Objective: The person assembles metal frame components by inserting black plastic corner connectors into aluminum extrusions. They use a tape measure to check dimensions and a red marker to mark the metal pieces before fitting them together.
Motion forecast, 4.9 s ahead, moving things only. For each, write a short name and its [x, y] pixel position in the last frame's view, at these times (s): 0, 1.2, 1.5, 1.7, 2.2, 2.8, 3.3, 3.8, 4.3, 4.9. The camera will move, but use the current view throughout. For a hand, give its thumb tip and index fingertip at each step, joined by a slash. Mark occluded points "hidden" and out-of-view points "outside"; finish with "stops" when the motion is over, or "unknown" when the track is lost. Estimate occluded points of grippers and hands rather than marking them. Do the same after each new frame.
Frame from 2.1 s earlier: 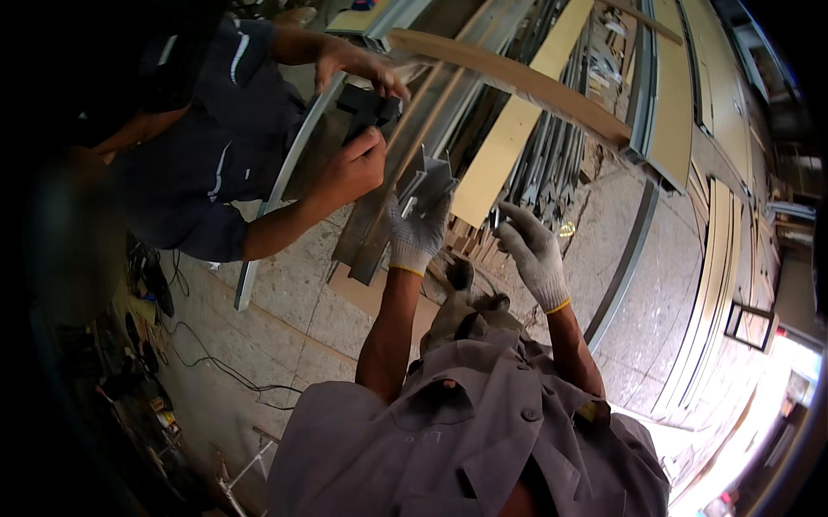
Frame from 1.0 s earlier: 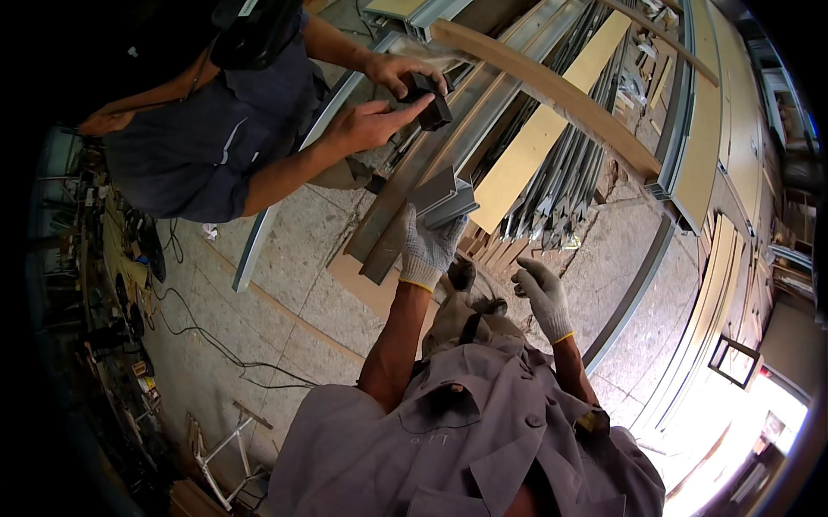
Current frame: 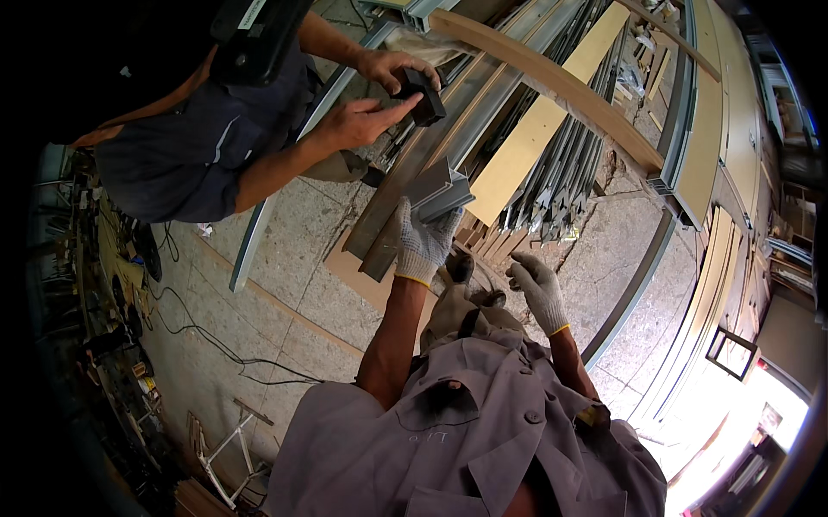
short grey aluminum extrusion piece: [437, 190] [436, 190] [435, 189] [434, 190] [432, 189] [427, 190] [427, 194] [422, 202] [401, 216] [713, 348]
left hand: [401, 195]/[432, 186] [398, 195]/[429, 187] [398, 195]/[428, 186] [397, 196]/[428, 188] [395, 195]/[427, 184] [390, 198]/[421, 188] [394, 191]/[427, 179] [399, 204]/[407, 185] [384, 239]/[373, 231] [386, 243]/[408, 239]
right hand: [516, 267]/[513, 258] [511, 266]/[509, 256] [511, 266]/[508, 257] [511, 265]/[507, 256] [509, 262]/[506, 252] [508, 263]/[504, 254] [504, 268]/[502, 260] [493, 280]/[493, 268] [516, 289]/[511, 282] [512, 285]/[509, 275]

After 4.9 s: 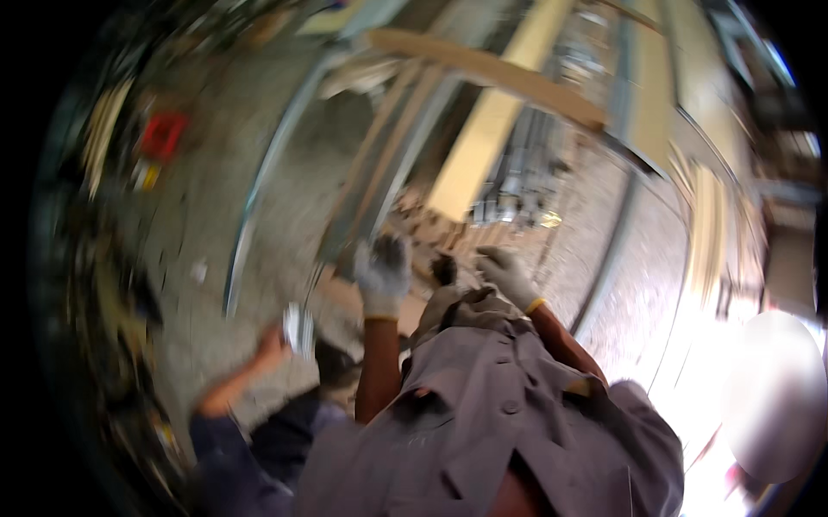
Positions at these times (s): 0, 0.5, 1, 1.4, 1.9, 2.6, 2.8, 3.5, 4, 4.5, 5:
left hand: [355, 245]/[374, 236] [503, 223]/[502, 210] [614, 218]/[617, 206] [505, 237]/[498, 223] [409, 270]/[402, 256] [258, 256]/[238, 238] [253, 259]/[236, 237] [244, 304]/[234, 284] [227, 308]/[237, 289] [207, 231]/[216, 221] [247, 150]/[257, 132]
right hand: [479, 260]/[476, 253] [539, 252]/[534, 244] [578, 272]/[571, 266] [565, 254]/[561, 249] [530, 274]/[525, 268] [399, 230]/[434, 224] [357, 239]/[408, 238] [366, 226]/[404, 227] [363, 252]/[400, 262] [370, 267]/[401, 282] [381, 272]/[386, 285]

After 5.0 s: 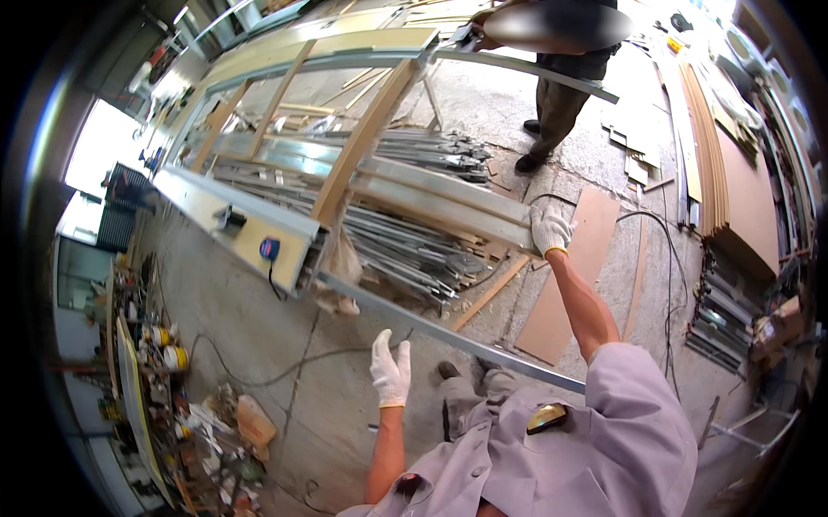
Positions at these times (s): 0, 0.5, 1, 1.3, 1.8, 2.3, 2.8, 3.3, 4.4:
left hand: [405, 344]/[387, 333] [371, 153]/[352, 133] [378, 125]/[364, 115] stops
right hand: [535, 208]/[546, 213] [543, 214]/[547, 222] [545, 220]/[548, 223] [547, 222]/[549, 224] [547, 223]/[549, 224] [547, 225]/[549, 221] [548, 226]/[548, 222] [546, 231]/[548, 227] [437, 81]/[444, 79]

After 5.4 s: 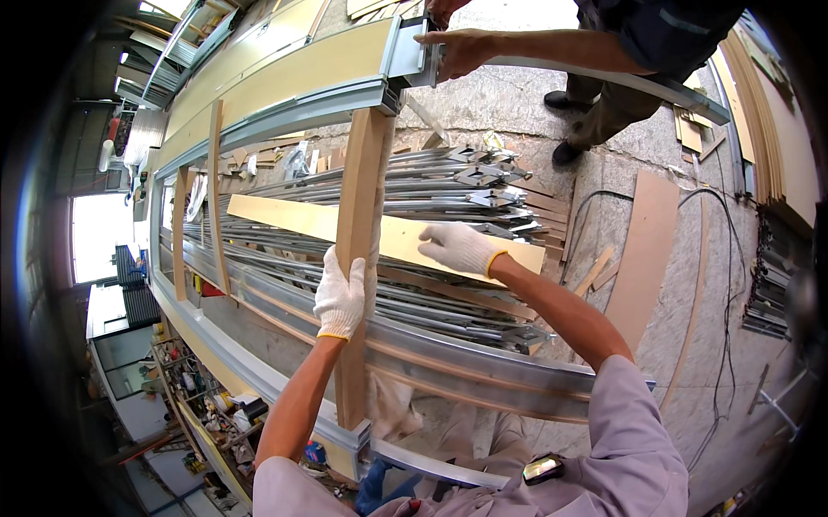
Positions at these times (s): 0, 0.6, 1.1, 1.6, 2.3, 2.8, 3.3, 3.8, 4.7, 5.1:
left hand: [358, 260]/[337, 245] [359, 261]/[337, 246] [360, 261]/[338, 247] [360, 262]/[338, 246] [359, 261]/[338, 246] [358, 266]/[336, 251] [366, 256]/[341, 241] [364, 258]/[342, 246] [381, 233]/[353, 227] [270, 373]/[242, 338]
right hand: [424, 248]/[427, 238] [435, 90]/[431, 77] [434, 74]/[432, 72] [411, 107]/[416, 102] [413, 123]/[417, 120] [416, 43]/[415, 27] [420, 11]/[426, 10] [363, 131]/[355, 128] [517, 258]/[530, 226] [429, 392]/[434, 372]

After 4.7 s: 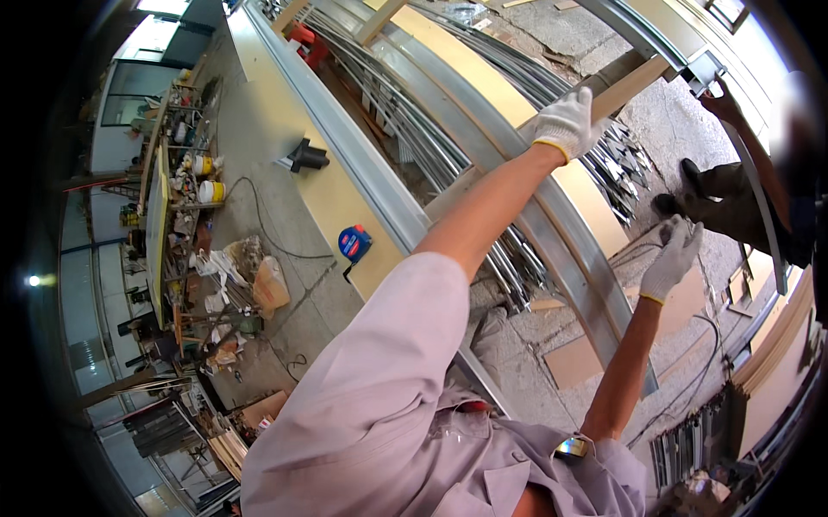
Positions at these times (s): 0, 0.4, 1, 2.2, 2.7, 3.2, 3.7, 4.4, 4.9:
aluminum extrusion piece with black corner connector: [303, 156] [303, 156] [292, 157] [421, 360] [423, 311] [415, 301] stops
left hand: [607, 123]/[579, 98] [429, 125]/[422, 72] [299, 179]/[298, 121] [422, 353]/[394, 321] [406, 315]/[406, 303] [401, 310]/[401, 305] [404, 313]/[402, 307] [401, 312]/[404, 307] [399, 313]/[397, 303]
right hand: [682, 223]/[690, 215] [577, 259]/[579, 247] [399, 248]/[411, 235] [433, 352]/[445, 323] [449, 326]/[460, 311] [430, 322]/[447, 291] [432, 298]/[439, 287] [431, 301]/[449, 284] [426, 301]/[451, 280]

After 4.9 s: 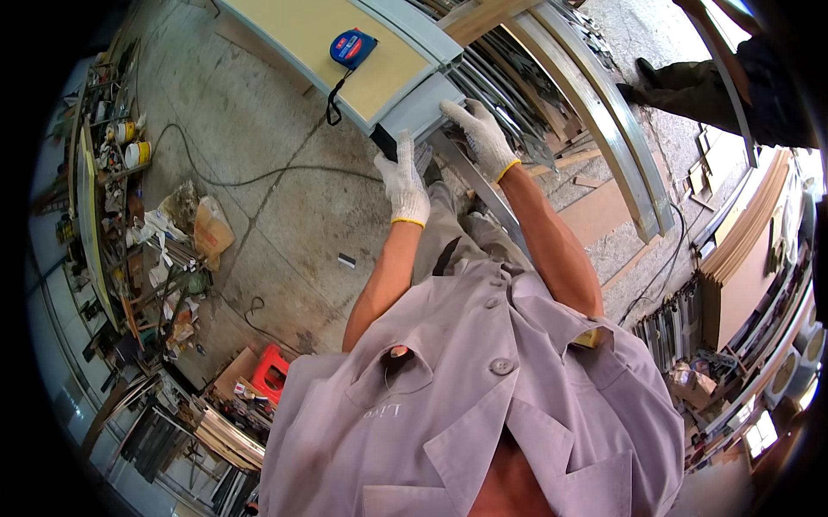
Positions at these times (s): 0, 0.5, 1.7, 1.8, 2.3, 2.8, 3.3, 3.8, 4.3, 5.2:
left hand: [402, 137]/[388, 142] [385, 128]/[399, 128] [360, 146]/[387, 146] [364, 145]/[390, 143] [383, 142]/[395, 133] [393, 132]/[400, 129] [395, 127]/[394, 119] [396, 123]/[391, 117] stops
right hand: [445, 105]/[457, 103] [440, 110]/[453, 105] [430, 117]/[452, 109] [432, 117]/[452, 109] [442, 113]/[455, 98] [452, 100]/[455, 83] [445, 107]/[448, 83] [449, 101]/[442, 104] [451, 100]/[444, 103] [446, 110]/[448, 92]

